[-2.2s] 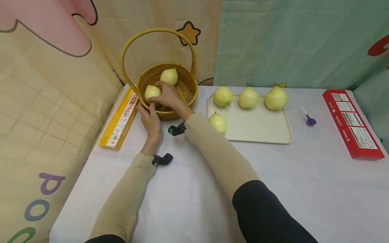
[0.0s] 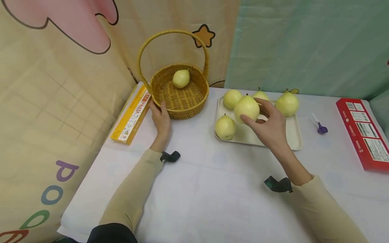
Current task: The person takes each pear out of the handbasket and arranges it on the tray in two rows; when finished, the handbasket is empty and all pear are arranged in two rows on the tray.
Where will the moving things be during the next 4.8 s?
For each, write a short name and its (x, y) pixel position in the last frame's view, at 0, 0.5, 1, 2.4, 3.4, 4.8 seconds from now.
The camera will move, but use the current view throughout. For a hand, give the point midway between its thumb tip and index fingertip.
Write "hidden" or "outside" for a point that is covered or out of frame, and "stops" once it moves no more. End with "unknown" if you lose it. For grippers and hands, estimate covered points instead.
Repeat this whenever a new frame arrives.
pale yellow-green pear: (246, 110) (248, 120) (251, 126) (256, 131) (260, 131) (260, 132)
right hand: (247, 107) (249, 118) (252, 122) (256, 127) (260, 127) (260, 111)

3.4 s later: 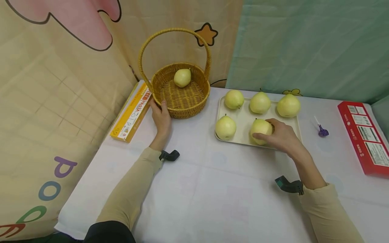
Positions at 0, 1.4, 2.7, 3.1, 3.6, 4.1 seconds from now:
right hand: (260, 128) (261, 112) (203, 92) (185, 81) (177, 78) (176, 77)

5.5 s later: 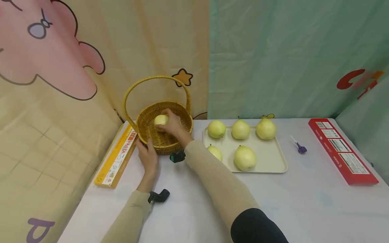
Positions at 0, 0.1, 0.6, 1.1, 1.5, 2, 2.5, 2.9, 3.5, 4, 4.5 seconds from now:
pale yellow-green pear: (162, 122) (161, 122) (161, 123) (167, 117) (173, 114) (196, 116) (232, 122) (252, 130) (270, 146) (273, 154) (276, 154)
right hand: (157, 119) (156, 120) (157, 121) (163, 114) (170, 111) (193, 114) (231, 121) (251, 128) (271, 141) (273, 150) (275, 150)

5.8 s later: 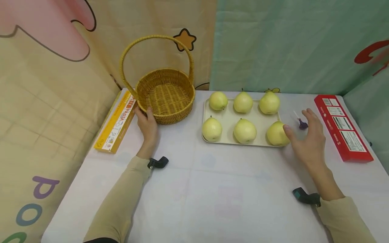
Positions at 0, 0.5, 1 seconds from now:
right hand: (294, 119) (305, 118) (305, 118)

